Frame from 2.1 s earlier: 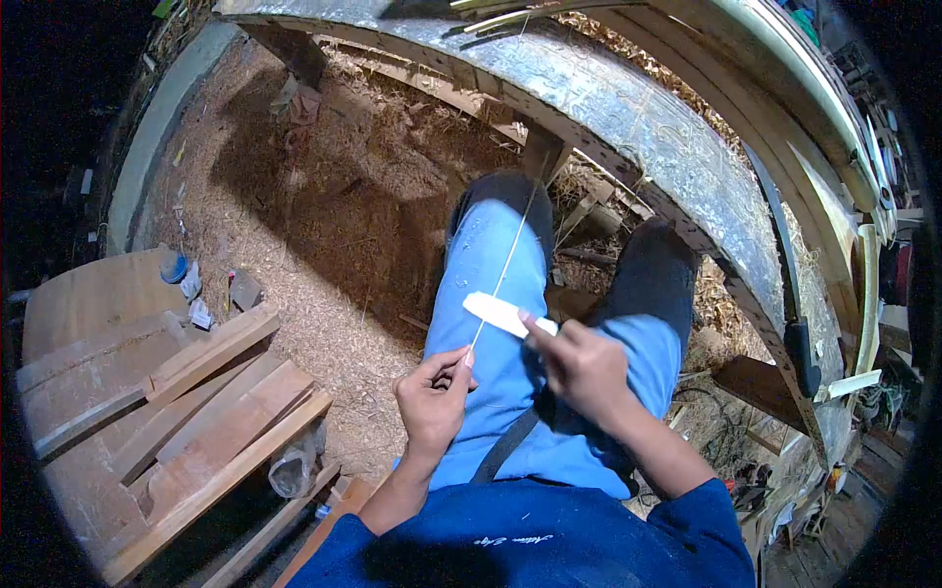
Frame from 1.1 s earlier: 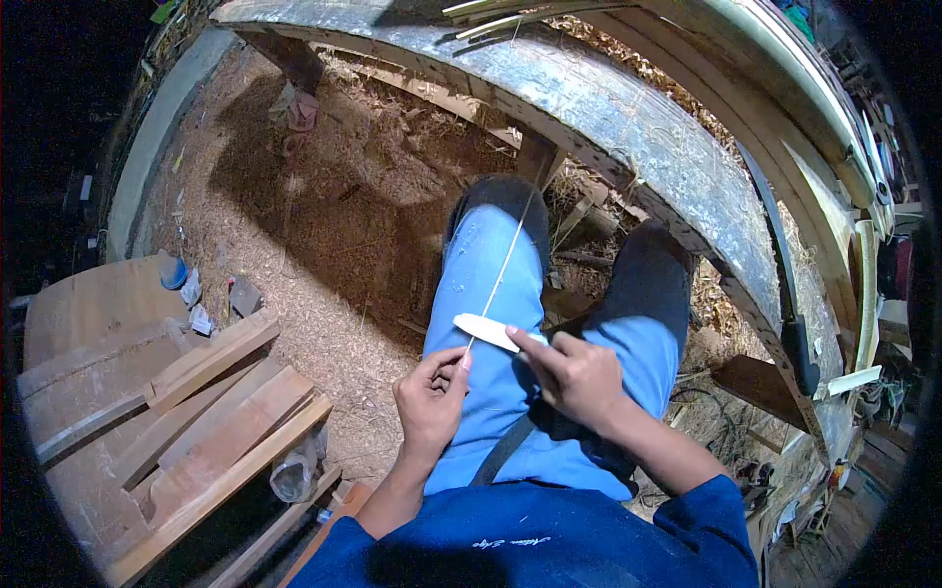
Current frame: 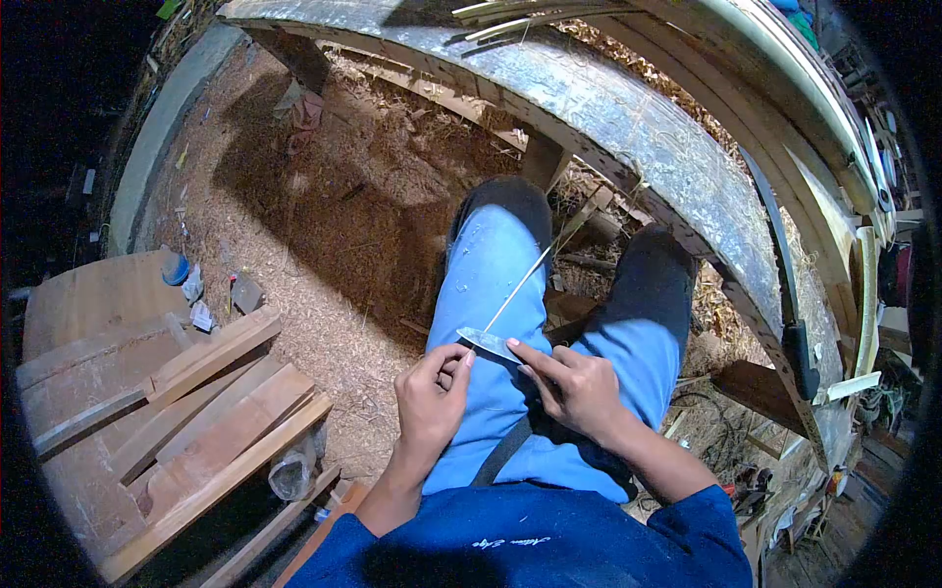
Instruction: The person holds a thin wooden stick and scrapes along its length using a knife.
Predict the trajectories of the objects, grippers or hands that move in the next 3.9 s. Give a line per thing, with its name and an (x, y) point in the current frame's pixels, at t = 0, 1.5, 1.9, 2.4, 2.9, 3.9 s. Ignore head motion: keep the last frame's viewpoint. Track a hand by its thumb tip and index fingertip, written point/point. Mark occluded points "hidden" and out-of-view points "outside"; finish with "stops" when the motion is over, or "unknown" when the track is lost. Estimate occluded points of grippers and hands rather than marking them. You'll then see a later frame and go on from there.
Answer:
thin wooden stick: (530, 272) (512, 283) (505, 286) (497, 284) (498, 285) (507, 267)
small steel knife: (514, 354) (524, 328) (514, 339) (504, 348) (503, 347) (508, 353)
left hand: (467, 357)/(463, 354) (463, 365)/(460, 366) (460, 373)/(454, 374) (451, 378)/(446, 377) (451, 378)/(447, 379) (459, 365)/(452, 367)
right hand: (528, 373)/(512, 343) (535, 347)/(526, 318) (533, 359)/(517, 328) (525, 366)/(508, 337) (523, 367)/(504, 341) (514, 376)/(504, 345)

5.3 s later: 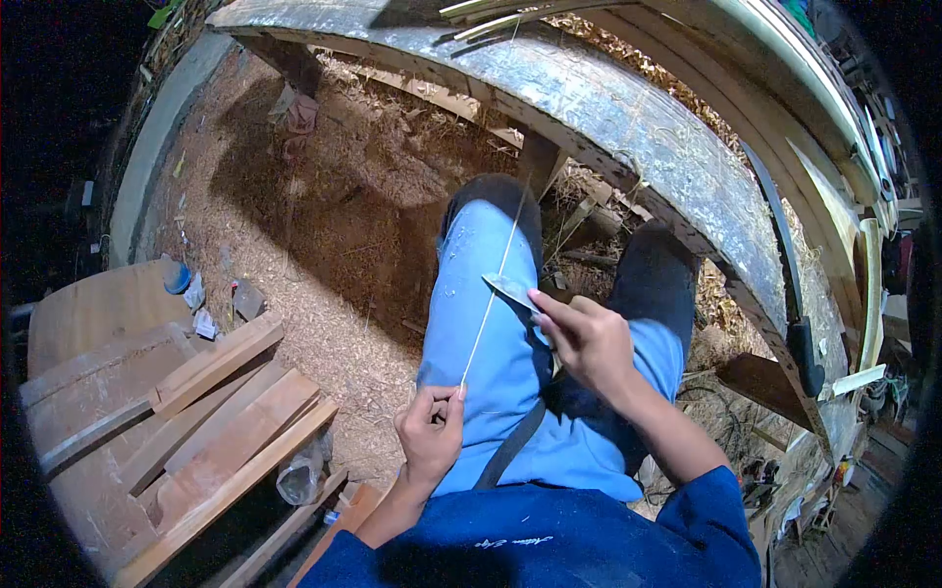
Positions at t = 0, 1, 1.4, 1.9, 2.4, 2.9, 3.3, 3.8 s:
thin wooden stick: (492, 295) (483, 318) (481, 324) (486, 327) (499, 294) (499, 287) (495, 276) (494, 281)
small steel knife: (533, 301) (521, 306) (524, 285) (565, 235) (511, 328) (507, 327) (499, 361) (496, 374)
left hand: (459, 390)/(453, 395) (444, 432)/(437, 437) (438, 433)/(433, 438) (437, 435)/(431, 440) (450, 391)/(448, 390) (455, 385)/(464, 389) (461, 369)/(470, 373) (462, 371)/(471, 373)
right hand: (539, 324)/(533, 292) (535, 329)/(520, 305) (531, 307)/(524, 281) (570, 257)/(574, 248) (514, 348)/(504, 316) (512, 346)/(503, 313) (499, 380)/(491, 348) (501, 395)/(490, 365)

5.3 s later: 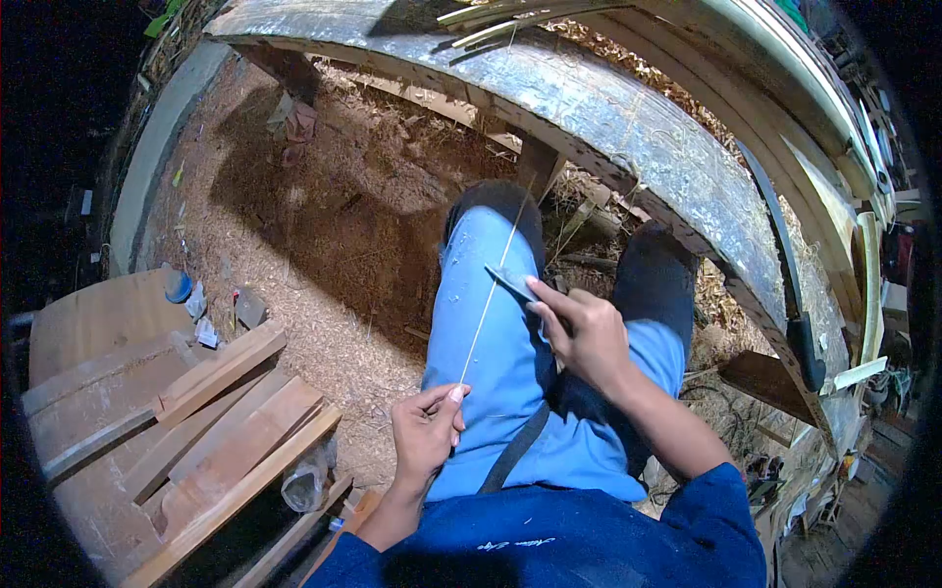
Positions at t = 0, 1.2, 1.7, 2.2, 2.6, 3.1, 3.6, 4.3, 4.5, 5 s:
thin wooden stick: (492, 293) (480, 315) (480, 318) (485, 300) (490, 275) (500, 270) (500, 269) (498, 282) stops
small steel knife: (531, 293) (519, 304) (536, 263) (533, 290) (502, 361) (517, 342) (526, 315) (505, 355) (510, 339) (512, 321)
left hand: (461, 390)/(468, 388) (437, 427)/(447, 429) (435, 429)/(444, 433) (448, 403)/(456, 405) (468, 356)/(476, 361) (474, 360)/(483, 353) stops
right hand: (532, 312)/(528, 282) (526, 322)/(519, 295) (542, 294)/(540, 267) (535, 304)/(528, 272) (514, 381)/(499, 355) (529, 370)/(511, 338) (538, 339)/(522, 307) (543, 380)/(501, 348) (541, 368)/(506, 336) (541, 350)/(512, 321)

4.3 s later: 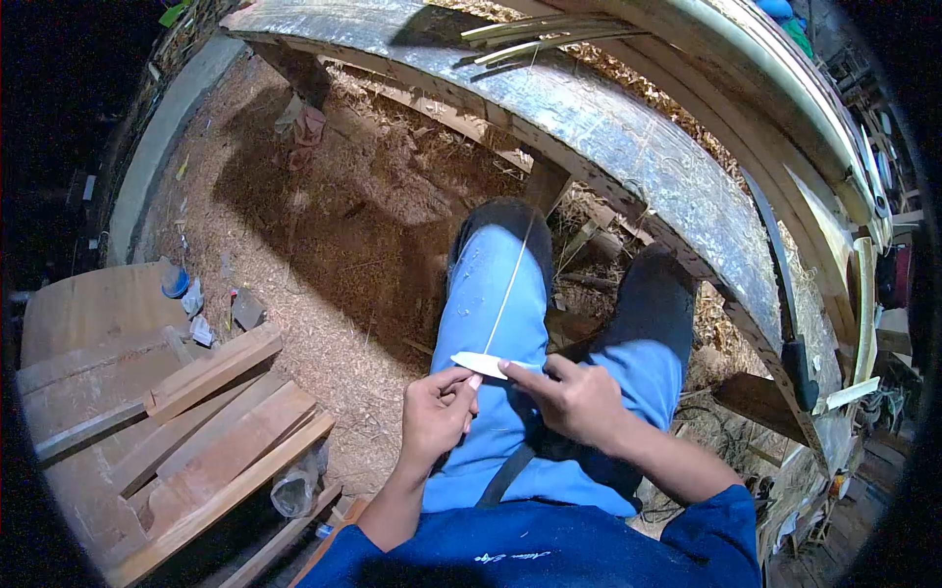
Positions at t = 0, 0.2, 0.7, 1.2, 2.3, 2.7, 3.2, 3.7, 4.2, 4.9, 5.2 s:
thin wooden stick: (505, 298) (509, 293) (509, 293) (511, 289) (516, 289) (514, 292) (512, 293) (499, 315) (482, 342) stops
small steel knife: (509, 370) (515, 355) (517, 337) (568, 277) (514, 370) (511, 370) (514, 365) (508, 362) (544, 309) (510, 344) (498, 370)
left hand: (477, 378)/(483, 371) (480, 376)/(486, 370) (481, 376)/(486, 371) (479, 380)/(485, 376) (481, 374)/(482, 382) (478, 372)/(481, 384) (481, 374)/(480, 382) (456, 416)/(456, 425) (433, 443)/(435, 451) (461, 385)/(462, 379) (465, 369)/(471, 371)
right hand: (545, 396)/(506, 364) (544, 384)/(511, 352) (544, 366)/(518, 337) (581, 304)/(569, 278) (520, 384)/(513, 354) (517, 386)/(511, 356) (520, 384)/(509, 354) (522, 369)/(515, 339) (549, 320)/(548, 288) (511, 366)/(504, 337) (504, 394)/(488, 366)

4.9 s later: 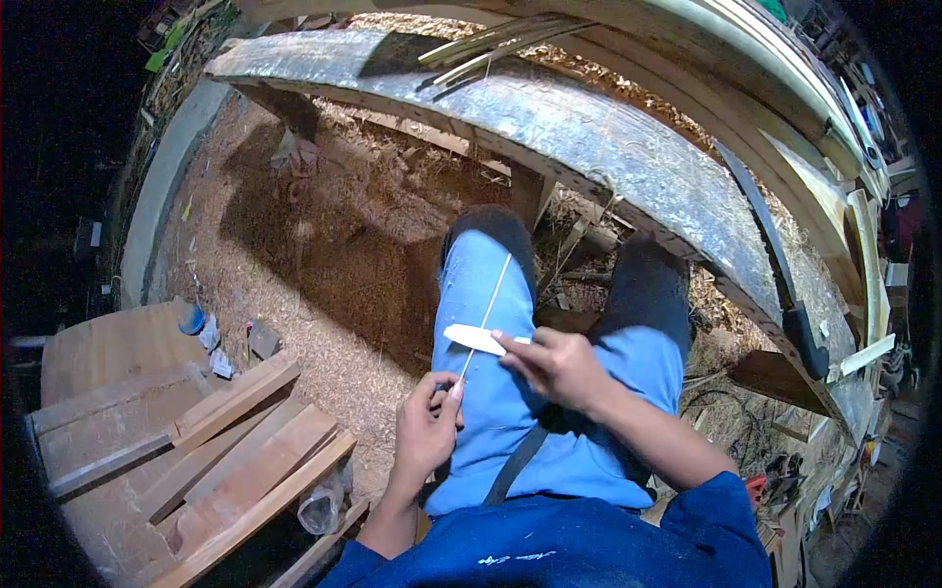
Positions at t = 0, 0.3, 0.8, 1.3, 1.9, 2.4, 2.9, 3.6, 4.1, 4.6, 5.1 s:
small steel knife: (500, 344) (491, 370) (506, 329) (503, 356) (533, 294) (513, 327) (523, 328) (507, 332) (509, 348) (517, 332) (515, 329)
right hand: (504, 365)/(494, 337) (500, 393)/(480, 366) (515, 350)/(501, 325) (514, 375)/(495, 351) (539, 310)/(532, 280) (523, 344)/(511, 315) (527, 342)/(516, 311) (522, 353)/(503, 330) (516, 363)/(505, 339) (526, 354)/(513, 325) (525, 348)/(512, 328)

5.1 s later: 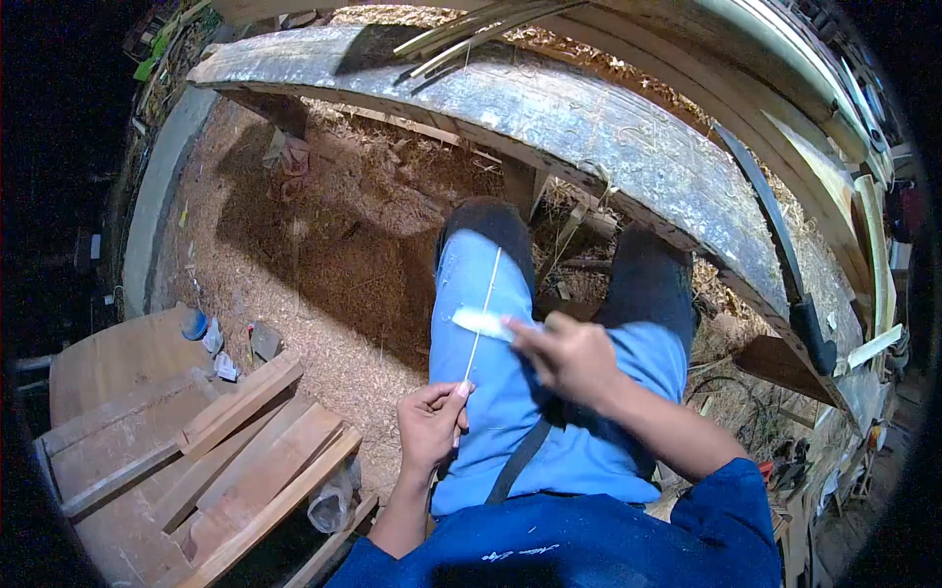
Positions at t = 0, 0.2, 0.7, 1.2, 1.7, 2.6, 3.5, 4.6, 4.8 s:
thin wooden stick: (474, 348) (474, 350) (474, 352) (479, 352) (470, 341) (477, 316) (476, 316) (471, 346) hidden
small steel knife: (509, 329) (502, 334) (537, 269) (553, 258) (505, 341) (508, 343) (518, 316) (510, 330) (533, 287)
left hand: (465, 382)/(473, 389) (464, 383)/(473, 389) (462, 387)/(472, 393) (467, 388)/(471, 392) (466, 359)/(474, 354) (471, 333)/(475, 333) (469, 332)/(473, 338) (462, 382)/(465, 382) unknown
right hand: (521, 348)/(506, 328) (513, 355)/(497, 330) (542, 286)/(541, 268) (559, 276)/(559, 264) (514, 363)/(503, 335) (519, 359)/(517, 348) (528, 336)/(530, 329) (525, 345)/(523, 340) (544, 314)/(542, 298)

